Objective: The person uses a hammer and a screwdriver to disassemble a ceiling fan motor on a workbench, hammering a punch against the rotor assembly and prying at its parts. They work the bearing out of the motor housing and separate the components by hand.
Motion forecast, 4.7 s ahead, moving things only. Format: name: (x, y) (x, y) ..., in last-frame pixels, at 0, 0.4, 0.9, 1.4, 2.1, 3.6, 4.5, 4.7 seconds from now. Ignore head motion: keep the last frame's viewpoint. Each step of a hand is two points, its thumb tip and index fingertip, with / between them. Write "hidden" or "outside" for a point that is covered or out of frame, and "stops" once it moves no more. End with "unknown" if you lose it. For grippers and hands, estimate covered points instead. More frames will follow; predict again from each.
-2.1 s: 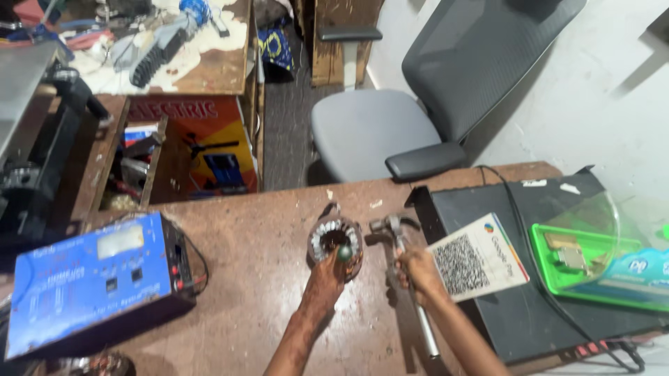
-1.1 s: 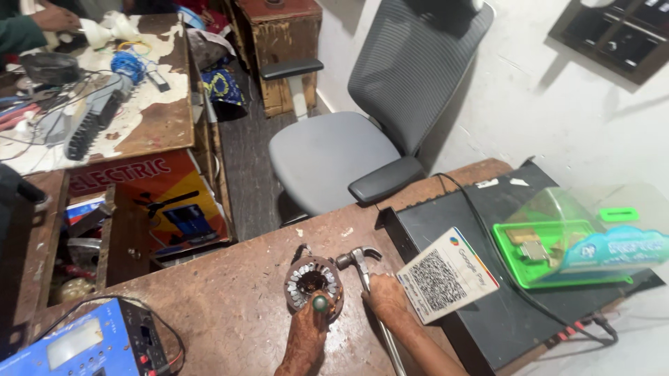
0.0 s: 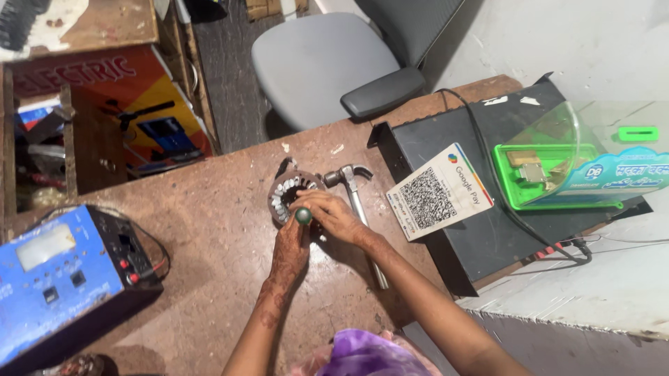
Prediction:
green-handled screwdriver: (303, 218) (305, 213) (307, 209) (307, 209) (314, 214) (348, 309) (341, 252) (324, 244)
motor stator with white slot insulation: (296, 198) (295, 199) (297, 199) (298, 199) (300, 194) (310, 217) (291, 207) (281, 207)
left hand: (309, 216)/(312, 205) (310, 214)/(311, 200) (312, 216)/(308, 197) (313, 215)/(311, 197) (319, 238)/(314, 213) (306, 184)/(298, 185) (311, 228)/(295, 215) (295, 211)/(290, 208)
right hand: (305, 206)/(294, 209) (306, 205)/(294, 209) (308, 203)/(301, 204) (306, 203)/(296, 206) (301, 227)/(308, 225) (339, 330)/(327, 305) (342, 257)/(346, 250) (324, 255)/(322, 232)

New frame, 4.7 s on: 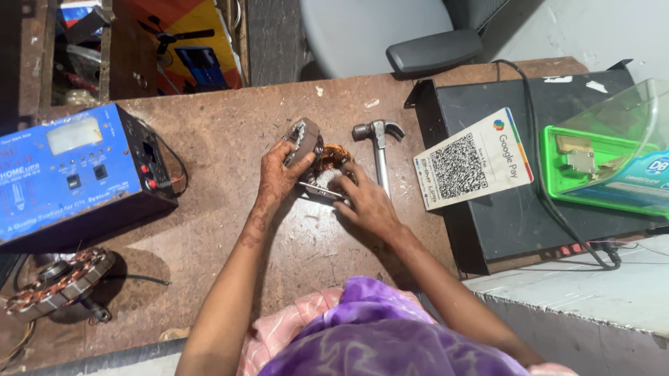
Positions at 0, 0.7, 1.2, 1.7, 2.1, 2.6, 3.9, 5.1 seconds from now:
green-handled screwdriver: (337, 195) (376, 177) (373, 186) (358, 175) (354, 172) (348, 161) (357, 178) (350, 161)
motor stator with white slot insulation: (301, 144) (281, 184) (291, 178) (297, 177) (300, 176) (302, 177) (301, 177) (298, 181)
motor stator with copper windings: (329, 172) (377, 156) stops
left hand: (314, 153)/(309, 151) (288, 154)/(280, 170) (304, 136)/(288, 166) (300, 139)/(291, 165) (291, 143)/(288, 158) (298, 143)/(295, 156) (298, 144)/(292, 156) (299, 149)/(294, 157)
right hand: (335, 206)/(337, 183) (368, 186)/(380, 166) (370, 196)/(371, 180) (362, 179)/(362, 174) (363, 183)/(367, 179) (361, 162)/(370, 161) (357, 183)/(344, 174) (358, 135)/(358, 137)

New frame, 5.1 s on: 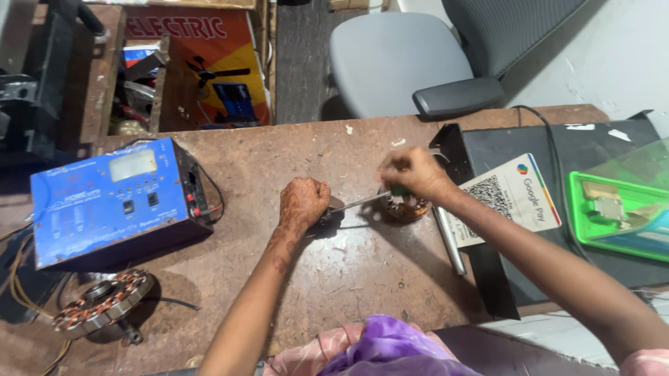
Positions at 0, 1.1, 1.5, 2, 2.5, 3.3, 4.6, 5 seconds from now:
green-handled screwdriver: (376, 197) (375, 175) (466, 190) (360, 197) (347, 190) (340, 185) (331, 193) (339, 200)
motor stator with white slot insulation: (324, 214) (328, 218) (323, 200) stops
left hand: (327, 183)/(321, 191) (321, 193)/(315, 206) (347, 220)/(335, 204) (325, 221)/(338, 208) (341, 218)/(347, 209) (333, 215)/(335, 205) (340, 204)/(341, 196) (346, 207)/(347, 197)
right hand: (385, 173)/(385, 175) (382, 114)/(397, 135) (502, 123)/(508, 160) (354, 152)/(369, 178) (322, 163)/(345, 181) (317, 183)/(324, 188) (424, 191)/(422, 173) (417, 197)/(424, 185)

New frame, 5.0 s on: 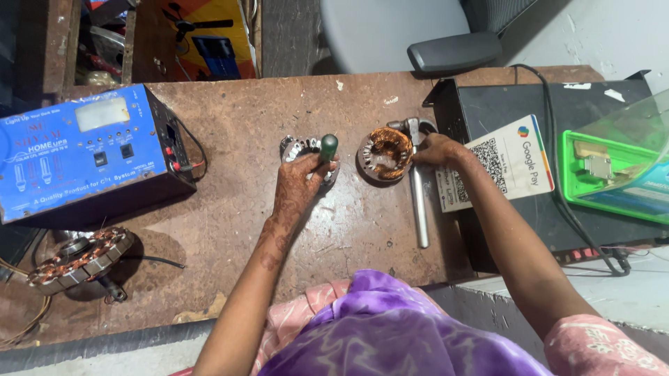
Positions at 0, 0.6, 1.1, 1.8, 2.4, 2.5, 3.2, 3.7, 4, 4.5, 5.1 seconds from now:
steel claw hammer: (417, 175) (419, 178) (464, 105) (398, 150) (450, 107) (446, 117) (427, 127) (435, 160) (408, 169) (390, 190) (440, 157)
green-handled screwdriver: (326, 158) (327, 157) (330, 156) (331, 157) (331, 158) (332, 158) (337, 162) (303, 152) (286, 132) (306, 127) (368, 156)
motor stator with white slot insulation: (310, 162) (310, 162) (310, 162) (310, 162) (310, 162) (310, 162) (311, 168) (306, 169) (301, 166) (305, 166) (333, 174)
motor stator with copper windings: (385, 154) (385, 154) (385, 154) (385, 154) (385, 154) (385, 154) (385, 154) (385, 154) (372, 164) (348, 188) (338, 136)
left hand: (333, 165)/(334, 155) (334, 164)/(335, 154) (335, 164)/(335, 154) (330, 167)/(339, 154) (335, 168)/(338, 158) (333, 169)/(335, 161) (341, 173)/(343, 163) (315, 162)/(316, 155) (298, 143)/(299, 136) (319, 138)/(318, 127) (364, 168)/(373, 158)
right hand: (406, 160)/(414, 148) (416, 174)/(417, 156) (465, 128)/(454, 104) (402, 159)/(400, 127) (455, 138)/(448, 108) (433, 149)/(437, 111) (435, 138)/(425, 114) (421, 141)/(427, 131) (395, 158)/(396, 147) (377, 174)/(382, 158) (433, 157)/(431, 134)

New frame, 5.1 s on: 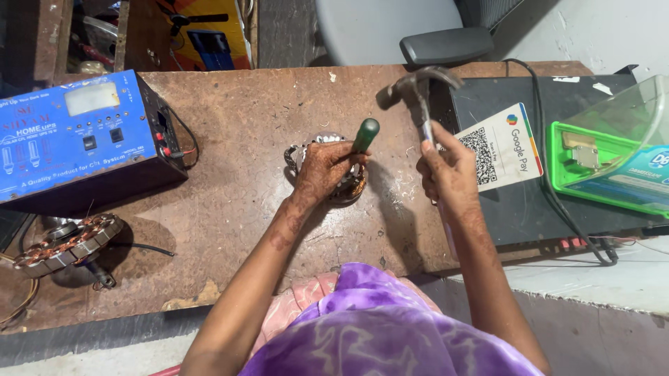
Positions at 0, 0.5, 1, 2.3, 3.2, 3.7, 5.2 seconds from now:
steel claw hammer: (431, 146) (385, 198) (366, 173) (426, 95) (476, 43) (398, 108) (544, 1)
green-handled screwdriver: (361, 146) (361, 165) (345, 129) (331, 99) (334, 98) (333, 100) (335, 94)
motor stator with white slot insulation: (325, 164) (325, 168) (309, 135) (305, 106) stops
left hand: (356, 159)/(366, 149) (362, 171)/(366, 165) (332, 142)/(348, 139) (330, 103)/(334, 91) (329, 103)/(329, 93) (327, 106)/(329, 90) (335, 100)/(334, 79)
right hand: (423, 146)/(422, 124) (357, 197)/(381, 171) (342, 166)/(365, 147) (409, 105)/(417, 58) (467, 71)/(497, 21) (383, 102)/(396, 64) (514, 31)/(514, 44)

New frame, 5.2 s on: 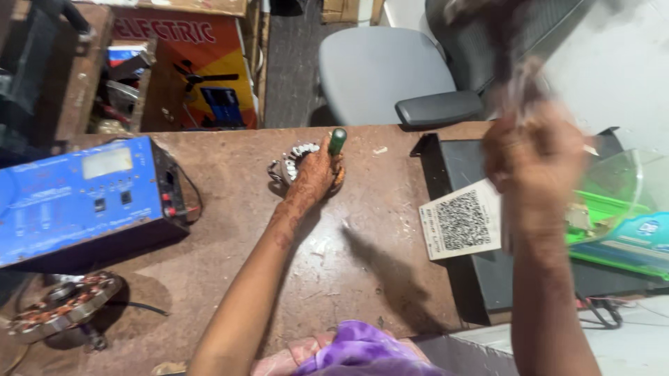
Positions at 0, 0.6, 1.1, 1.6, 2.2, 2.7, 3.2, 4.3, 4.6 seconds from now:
steel claw hammer: (517, 94) (507, 85) (435, 107) (432, 108) (388, 158) (398, 195) (400, 237) (391, 235) (391, 235)
green-handled screwdriver: (334, 150) (337, 149) (335, 146) (335, 146) (337, 144) (329, 149) (325, 174) (295, 192) (301, 222)
motor stator with white slot insulation: (306, 169) (306, 169) (306, 169) (306, 169) (306, 169) (306, 169) (308, 166) (300, 182) (304, 189)
left hand: (334, 156)/(334, 137) (336, 162)/(329, 132) (334, 161)/(329, 136) (335, 152)/(336, 135) (336, 153)/(340, 145) (335, 160)/(340, 155) (338, 173)/(345, 178) (310, 177)/(303, 162) (314, 173)/(304, 167)
right hand: (493, 118)/(495, 127) (463, 137)/(480, 86) (402, 134)/(417, 89) (408, 125)/(444, 64) (378, 166)/(385, 144) (392, 191)/(395, 169) (390, 226)/(395, 216) (275, 183)/(282, 191) (271, 219)/(286, 227)

